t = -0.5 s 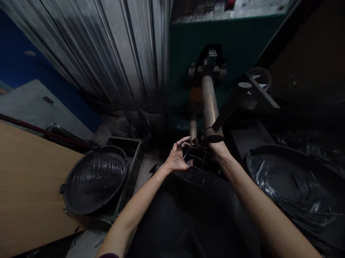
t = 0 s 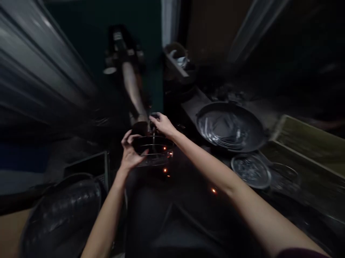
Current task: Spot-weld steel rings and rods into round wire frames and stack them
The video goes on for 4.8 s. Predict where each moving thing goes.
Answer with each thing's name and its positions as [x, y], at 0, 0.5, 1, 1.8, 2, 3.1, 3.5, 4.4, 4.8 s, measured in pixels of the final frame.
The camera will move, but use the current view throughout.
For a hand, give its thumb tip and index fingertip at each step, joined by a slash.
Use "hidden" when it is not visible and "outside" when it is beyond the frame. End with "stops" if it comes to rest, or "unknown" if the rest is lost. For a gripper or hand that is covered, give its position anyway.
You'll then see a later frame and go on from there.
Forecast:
round steel wire frame: [155, 152] [155, 151] [155, 151] [155, 150] [156, 150] [150, 151] [149, 149] [183, 192] [173, 196]
curved steel rod: [154, 132] [156, 133] [156, 133] [159, 136] [153, 141] hidden hidden hidden hidden
curved steel rod: hidden hidden [241, 126] [168, 126] [162, 133] [148, 144] [147, 143] hidden hidden

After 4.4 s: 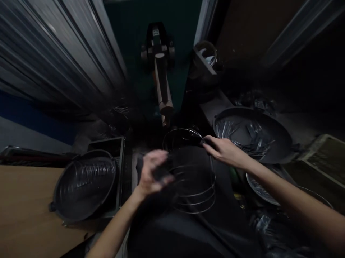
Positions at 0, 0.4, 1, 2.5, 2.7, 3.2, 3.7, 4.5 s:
round steel wire frame: [191, 181] [182, 181] [184, 174] [181, 168] [181, 172] [179, 159] [175, 146] [174, 137]
left hand: [175, 180]/[172, 159] [169, 158]/[172, 148] [190, 149]/[195, 149] [176, 189]/[175, 169] [173, 181]/[173, 164] [173, 166]/[170, 146] [167, 149]/[160, 136] [166, 141]/[161, 126]
right hand: [202, 146]/[200, 147] [189, 144]/[182, 142] [186, 136]/[184, 137] [179, 148]/[184, 150] [176, 151]/[178, 152] [171, 140]/[177, 140] [168, 124]/[174, 123] [168, 119]/[175, 117]

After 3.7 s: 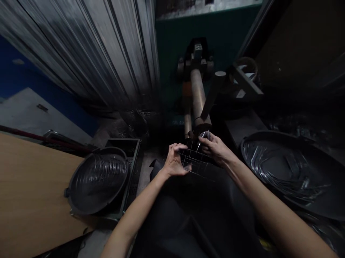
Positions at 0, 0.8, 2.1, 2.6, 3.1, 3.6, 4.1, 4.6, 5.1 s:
round steel wire frame: [198, 162] [197, 152] [195, 151] [194, 152] [192, 151] [188, 152] [199, 177] [201, 190] [203, 191]
left hand: [189, 164]/[185, 148] [189, 154]/[187, 137] [187, 153]/[183, 134] [185, 155]/[179, 134] unknown
right hand: [197, 138]/[202, 138] [197, 132]/[203, 131] [203, 125]/[206, 128] [199, 126]/[205, 127] [194, 128]/[200, 128] [193, 126]/[198, 126] [211, 152]/[214, 156] [207, 166]/[211, 169] [204, 169]/[211, 171]

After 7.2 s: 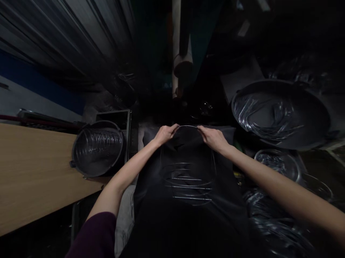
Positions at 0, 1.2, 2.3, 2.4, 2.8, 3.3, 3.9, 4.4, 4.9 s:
round steel wire frame: [191, 176] [184, 168] [182, 159] [183, 160] [184, 159] [188, 162] [181, 144] [183, 142] [173, 124]
left hand: [179, 129]/[179, 128] [170, 109]/[171, 109] [168, 100]/[168, 104] [167, 100]/[168, 105] [171, 99]/[172, 103] [162, 104]/[165, 107] [152, 143]/[160, 144] [150, 136]/[155, 135] [144, 122]/[151, 122]
right hand: [199, 132]/[196, 128] [190, 110]/[184, 105] [186, 100]/[186, 102] [185, 100]/[187, 103] [189, 100]/[191, 104] [201, 108]/[203, 116] [227, 112]/[222, 119] [224, 123]/[216, 125] [267, 164]/[270, 168]

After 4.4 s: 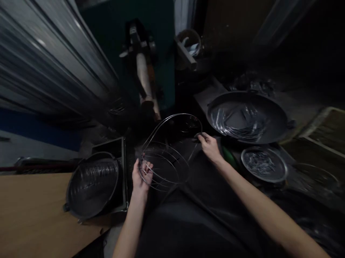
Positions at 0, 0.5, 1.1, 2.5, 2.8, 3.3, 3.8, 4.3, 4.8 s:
round steel wire frame: [167, 158] [155, 143] [151, 142] [141, 140] [141, 138] [140, 139] [140, 136] [139, 144] [156, 151]
left hand: [137, 158]/[141, 157] [129, 148]/[136, 146] [133, 143]/[139, 143] [124, 141]/[132, 141] [124, 139]/[132, 140] [123, 137]/[131, 138] [120, 135]/[128, 137] [129, 146]/[135, 146] [133, 153]/[140, 154]
right hand: [194, 134]/[191, 136] [251, 161]/[254, 165] [251, 156]/[250, 155] [155, 127]/[159, 126] [155, 126]/[158, 126] [153, 125]/[157, 125] [161, 128]/[165, 128] [149, 144]/[147, 143] [163, 157]/[164, 158]

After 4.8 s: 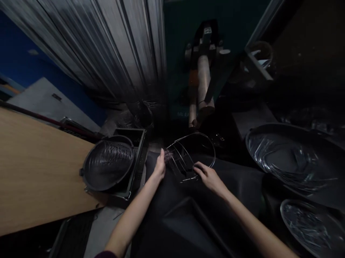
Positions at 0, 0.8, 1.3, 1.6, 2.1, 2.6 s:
round steel wire frame: [186, 158] [182, 150] [174, 144] stops
short steel wire piece: hidden hidden hidden hidden [241, 163] [202, 134]
left hand: [161, 150]/[167, 153] [164, 144]/[168, 147] [157, 140]/[162, 143] stops
right hand: [194, 168]/[193, 169] [289, 214]/[306, 223] [307, 211]/[301, 217] [320, 213]/[304, 214] [243, 162]/[242, 163] [204, 135]/[204, 137]

